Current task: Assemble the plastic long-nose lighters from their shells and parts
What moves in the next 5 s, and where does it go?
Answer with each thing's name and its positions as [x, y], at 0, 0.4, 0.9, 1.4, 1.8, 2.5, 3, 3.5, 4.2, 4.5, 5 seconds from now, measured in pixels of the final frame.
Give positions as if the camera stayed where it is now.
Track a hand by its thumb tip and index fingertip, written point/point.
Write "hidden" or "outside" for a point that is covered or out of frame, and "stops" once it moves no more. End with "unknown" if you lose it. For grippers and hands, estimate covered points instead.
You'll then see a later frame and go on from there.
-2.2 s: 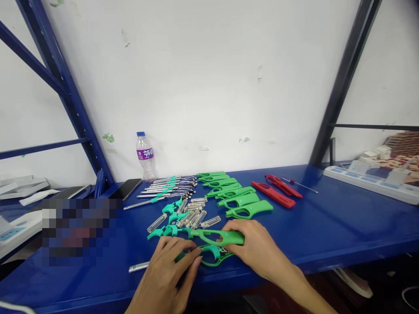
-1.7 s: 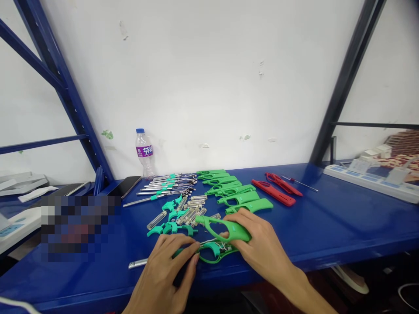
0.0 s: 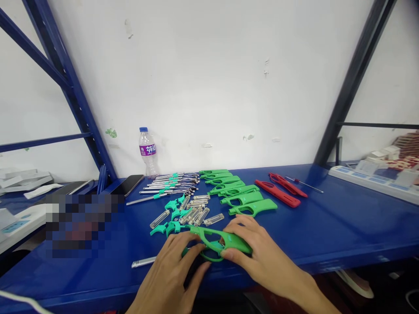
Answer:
green long-nose lighter body with metal nozzle: [206, 253] [206, 253] [207, 250] [207, 251] [206, 251] [205, 250] [206, 252] [206, 253] [210, 253] [210, 257] [209, 265]
green lighter cover shell: [223, 241] [223, 238] [227, 236] [229, 232] [228, 237] [226, 243] [227, 247] [228, 248] [235, 250] [236, 256] [237, 264]
left hand: [203, 257]/[210, 247] [206, 256]/[209, 248] [207, 256]/[210, 248] [208, 257]/[210, 247] [203, 256]/[208, 248] [195, 252]/[207, 234] [192, 253]/[209, 237] [189, 256]/[210, 242] [185, 256]/[207, 245] [194, 265]/[207, 245] [196, 264]/[203, 256]
right hand: [219, 248]/[221, 244] [222, 246]/[219, 242] [225, 244]/[220, 239] [226, 241]/[221, 222] [225, 248]/[223, 232] [221, 258]/[218, 238] [221, 260]/[218, 242] [228, 252]/[219, 242] [231, 260]/[224, 239] [232, 269]/[228, 250] [232, 280]/[225, 257]

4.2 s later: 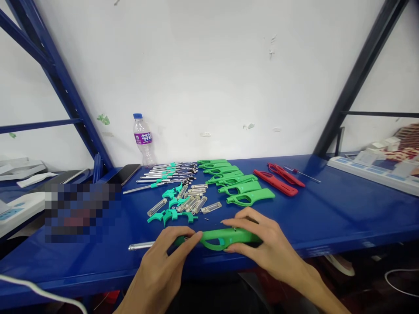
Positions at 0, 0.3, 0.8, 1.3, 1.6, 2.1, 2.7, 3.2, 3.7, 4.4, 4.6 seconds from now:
green long-nose lighter body with metal nozzle: [206, 239] [206, 243] [204, 251] [199, 268] [203, 261] [198, 243] [178, 240] [187, 241] [194, 241] [186, 241] [186, 242]
green lighter cover shell: [230, 236] [231, 242] [232, 249] [231, 266] [235, 255] [228, 238] [201, 231] [208, 235] [214, 239] [208, 237] [208, 238]
small screwdriver with red and purple handle: [297, 173] [297, 173] [297, 173] [297, 173] [297, 173] [297, 173] [297, 173] [293, 168] [314, 143] [215, 206] [214, 207]
left hand: [180, 243]/[202, 232] [190, 250]/[202, 232] [191, 249]/[199, 242] [185, 271]/[195, 256] [174, 263]/[203, 244] [186, 245]/[198, 226] [187, 244]/[193, 217] unknown
right hand: [226, 245]/[220, 226] [227, 254]/[224, 236] [227, 264]/[221, 243] [223, 285]/[218, 257] [222, 273]/[221, 247] [231, 243]/[229, 234] [272, 204]/[263, 203] [288, 164]/[289, 158] [289, 145]/[290, 138] [203, 220]/[206, 217] [202, 221]/[204, 216]

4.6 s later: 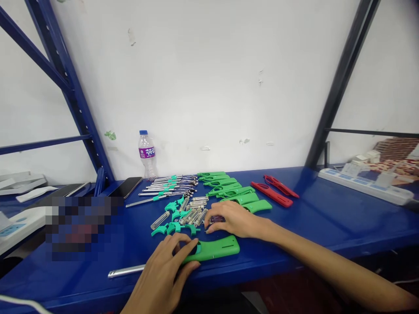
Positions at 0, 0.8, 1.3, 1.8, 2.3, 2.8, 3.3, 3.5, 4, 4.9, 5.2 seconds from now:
small screwdriver with red and purple handle: [217, 219] [229, 207] [229, 214] [225, 216] [226, 207] [240, 206] [255, 234] [251, 240] [251, 244] [284, 225] [260, 211]
tiny metal screw: [206, 232] [216, 232] [221, 231] [216, 231] [214, 220] [219, 210] [233, 232] [230, 235] [229, 234] [237, 238] [237, 238]
left hand: [195, 257]/[201, 240] [193, 253]/[197, 239] [192, 256]/[198, 240] [193, 255]/[199, 240] [194, 255]/[199, 240] [194, 254]/[199, 238] [195, 254]/[199, 239] [194, 254]/[199, 239] [194, 254]/[199, 239] [193, 254]/[206, 233] [174, 262]/[213, 244]
right hand: [205, 234]/[207, 229] [216, 219]/[219, 222] [219, 234]/[223, 233] [217, 232]/[216, 227] [213, 220]/[216, 221] [224, 209]/[218, 212] [236, 230]/[231, 235] [237, 233]/[230, 238] [243, 235]/[228, 239] [263, 214]/[251, 228] [254, 188]/[267, 214]

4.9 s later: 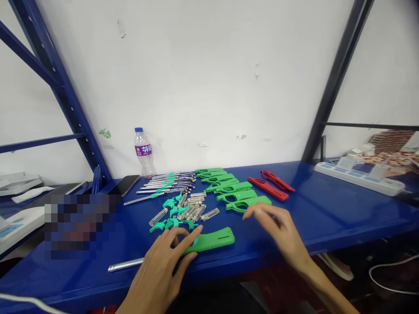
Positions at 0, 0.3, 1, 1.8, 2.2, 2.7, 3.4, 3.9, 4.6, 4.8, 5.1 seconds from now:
small screwdriver with red and purple handle: [275, 220] [251, 207] [234, 208] [232, 207] [233, 209] [232, 209] [234, 210] stops
left hand: [189, 251]/[201, 230] [170, 259]/[209, 240] [172, 257]/[210, 241] [171, 257]/[208, 238] [170, 259]/[207, 237] [171, 257]/[207, 235] [172, 255]/[208, 238] [172, 254]/[208, 238] [177, 250]/[209, 239] stops
right hand: [256, 209]/[245, 224] [247, 184]/[260, 209] [230, 186]/[232, 210] [230, 198]/[222, 184] [231, 200]/[224, 188] [231, 199]/[220, 188] [236, 202]/[224, 197] [231, 204]/[222, 198] [237, 206]/[224, 194] [231, 204]/[224, 198] [234, 205]/[218, 195]

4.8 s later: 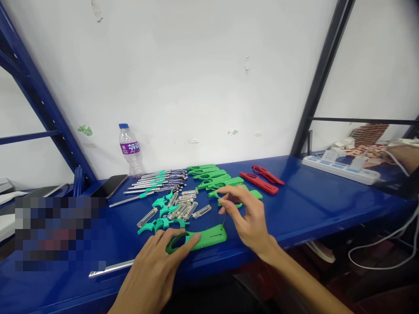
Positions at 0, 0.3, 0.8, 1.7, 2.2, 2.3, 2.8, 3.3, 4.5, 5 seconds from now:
green long-nose lighter body with metal nozzle: [177, 244] [178, 243] [176, 246] [184, 251] [193, 265] [191, 262] [228, 219] [232, 216] [320, 176] [302, 176]
green lighter cover shell: [200, 238] [201, 237] [199, 240] [210, 245] [222, 274] [219, 272] [247, 236] [252, 235] [324, 186] [307, 182]
small screwdriver with red and purple handle: [226, 209] [225, 207] [256, 197] [225, 216] stops
left hand: [170, 250]/[201, 235] [171, 250]/[201, 234] [173, 250]/[200, 235] [178, 256]/[185, 238] [165, 258]/[179, 261] [165, 255]/[179, 259] [159, 246]/[175, 240] [165, 251]/[180, 250] [169, 252]/[182, 252] [171, 251]/[183, 250]
right hand: [223, 199]/[216, 193] [226, 200]/[209, 191] [245, 202]/[247, 194] [225, 245]/[218, 237] [245, 277]/[204, 246] [243, 297]/[204, 249] [263, 265]/[247, 231] [268, 264]/[262, 243] [310, 186]/[305, 184] [295, 182]/[296, 176]

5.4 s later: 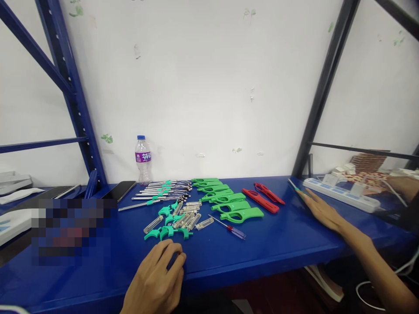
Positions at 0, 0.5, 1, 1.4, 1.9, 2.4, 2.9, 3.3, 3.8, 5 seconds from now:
green lighter base shell: [242, 216] [242, 216] [252, 218] [219, 251] [218, 249] [218, 249] [218, 249] [218, 249] [218, 249] [211, 254]
green lighter cover shell: [244, 213] [244, 213] [253, 215] [222, 246] [258, 219] [261, 224] stops
metal nozzle tube with teal collar and wires: [150, 202] [150, 202] [150, 202] [150, 202] [150, 202] [150, 202] [149, 200] [149, 195] [187, 241] [193, 251]
left hand: [178, 257]/[188, 260] [176, 258]/[188, 261] [176, 260]/[187, 262] [177, 260]/[188, 263] [175, 260]/[187, 260] [159, 217]/[166, 221] [153, 208]/[153, 199] [152, 198]/[152, 193] [179, 249]/[187, 237] [176, 259]/[189, 254]
right hand: [302, 197]/[298, 192] [250, 225]/[243, 211] [258, 221]/[253, 211] [229, 255]/[220, 236] [260, 225]/[256, 216] [258, 227]/[252, 222] [226, 245]/[220, 238] [226, 242]/[222, 237] [232, 241]/[230, 207] [216, 245]/[210, 247]

